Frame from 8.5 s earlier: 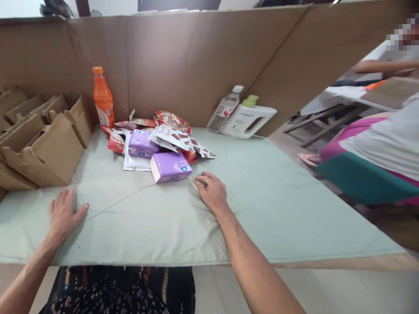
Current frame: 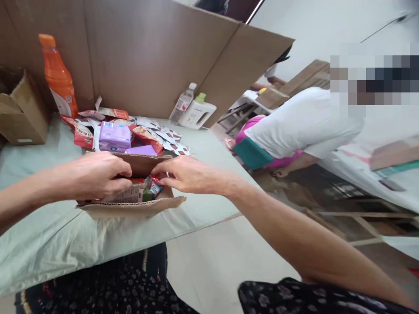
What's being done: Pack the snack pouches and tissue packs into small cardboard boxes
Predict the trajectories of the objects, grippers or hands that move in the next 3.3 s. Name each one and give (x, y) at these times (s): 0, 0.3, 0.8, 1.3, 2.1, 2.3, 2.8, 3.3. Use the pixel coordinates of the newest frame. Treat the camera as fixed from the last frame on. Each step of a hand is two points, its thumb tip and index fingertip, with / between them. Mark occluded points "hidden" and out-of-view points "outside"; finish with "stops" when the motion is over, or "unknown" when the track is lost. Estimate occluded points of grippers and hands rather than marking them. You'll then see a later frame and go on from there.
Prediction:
small cardboard box: (130, 188) (125, 188) (127, 187) (133, 191) (128, 189) (129, 188) (127, 185) (217, 200)
clear snack pouch with red and gold trim: (134, 190) (143, 190) (128, 193) (128, 193) hidden hidden hidden hidden
left hand: (129, 186)/(121, 191) (135, 189)/(131, 198) (111, 170)/(113, 169) (82, 237)/(96, 200) (94, 195)/(106, 185) (97, 203)/(105, 187) (87, 205)/(100, 182) (179, 206)/(195, 190)
right hand: (161, 178)/(150, 179) (170, 175)/(157, 178) (177, 173)/(168, 177) (154, 174)/(143, 160) (158, 195)/(146, 186) (163, 226)/(150, 197) (153, 213)/(141, 192) (232, 231)/(231, 212)

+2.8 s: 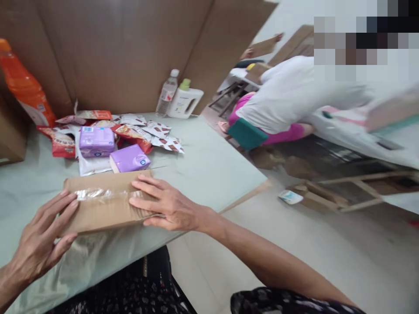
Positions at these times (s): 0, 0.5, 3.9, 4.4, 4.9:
small cardboard box: (108, 201) (208, 202) (201, 121) stops
small cardboard box: hidden hidden hidden (80, 226) (50, 254)
purple tissue pack: (130, 160) (130, 160) (155, 174) (133, 182) (87, 201)
left hand: (70, 228)/(78, 203) (171, 211)/(184, 193) unknown
right hand: (145, 223)/(129, 202) (230, 230)/(226, 211) (176, 190)/(167, 159) unknown

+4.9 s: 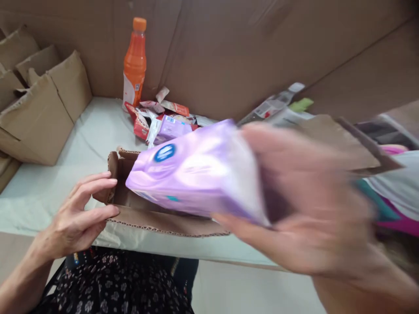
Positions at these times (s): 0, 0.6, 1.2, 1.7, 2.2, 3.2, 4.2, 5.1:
small cardboard box: (147, 202) (157, 196) (157, 192) (162, 193) (169, 194) (162, 198) (163, 192) (169, 182)
purple tissue pack: (193, 174) (129, 187) (135, 182) stops
purple tissue pack: (174, 130) (174, 130) (171, 131) (227, 181) (226, 181) (181, 175) (179, 191) (188, 177)
right hand: (221, 224)/(221, 168) (138, 207)/(117, 177) (161, 140)/(158, 109) (232, 192)/(238, 164) (230, 182)/(242, 167) (201, 192)/(216, 122) (201, 200)/(192, 205) (213, 211)/(224, 160)

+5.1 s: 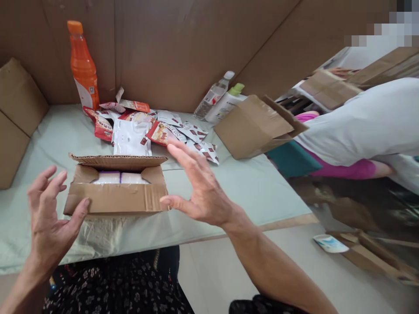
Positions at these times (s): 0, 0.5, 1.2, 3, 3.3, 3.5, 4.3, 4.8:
small cardboard box: (118, 187) (119, 187) (273, 200) (308, 167) stops
small cardboard box: (10, 148) (10, 148) (10, 148) (10, 148) outside (7, 160) (136, 194) (137, 198)
left hand: (82, 200)/(66, 174) (82, 212)/(86, 186) (195, 191)/(221, 179) (59, 198)/(60, 174) outside unknown
right hand: (159, 205)/(159, 157) (145, 214)/(136, 187) (256, 231)/(265, 209) (180, 157)/(180, 153) (177, 158)/(179, 152) (180, 151)/(180, 147) (206, 184)/(186, 168) (164, 142)/(162, 139)

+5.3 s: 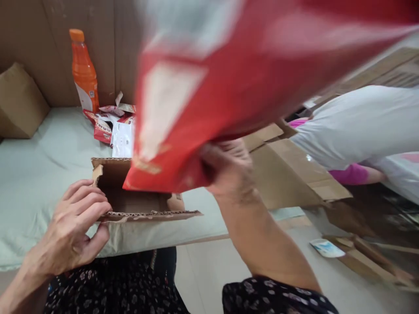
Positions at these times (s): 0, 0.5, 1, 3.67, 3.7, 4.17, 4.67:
red snack pouch: (229, 83) (134, 203) (140, 209) stops
white sachet with brown print: (173, 134) (173, 134) (173, 134) (146, 181) (144, 184) (128, 188) (135, 187)
left hand: (101, 218)/(112, 218) (100, 217)/(106, 219) (102, 220)/(115, 217) (106, 219)/(109, 207) (105, 219)/(108, 206) (105, 218)/(110, 207) (97, 217)/(94, 189)
right hand: (195, 144)/(175, 142) (157, 191)/(155, 207) (176, 155)/(160, 158) (189, 171)/(172, 176) (185, 173)/(164, 180) (156, 189)/(147, 194) (175, 189)/(165, 190)

